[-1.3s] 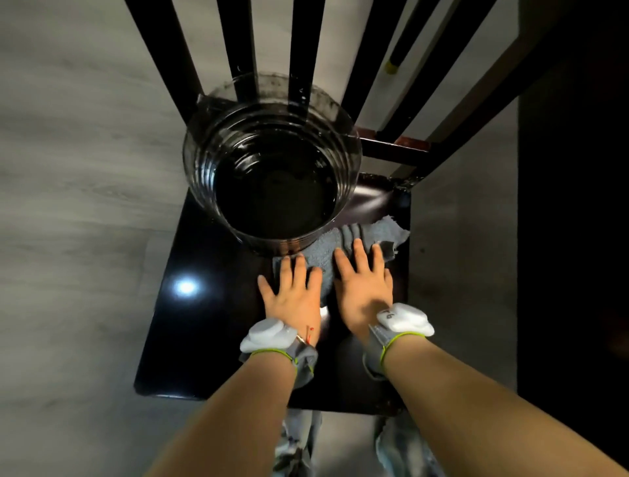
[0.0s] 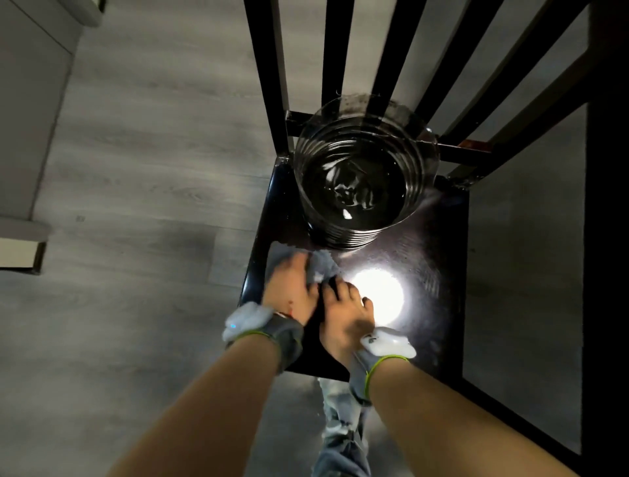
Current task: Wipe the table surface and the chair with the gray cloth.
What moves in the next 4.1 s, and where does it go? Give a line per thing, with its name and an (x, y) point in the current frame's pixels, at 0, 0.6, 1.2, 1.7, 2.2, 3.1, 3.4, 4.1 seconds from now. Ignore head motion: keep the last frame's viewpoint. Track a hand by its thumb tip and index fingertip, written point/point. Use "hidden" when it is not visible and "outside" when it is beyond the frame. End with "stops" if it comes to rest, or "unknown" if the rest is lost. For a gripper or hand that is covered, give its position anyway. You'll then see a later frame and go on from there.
left hand: (315, 278)/(304, 255) (366, 312)/(354, 306) unknown
right hand: (311, 329)/(316, 316) (383, 310)/(378, 296) unknown

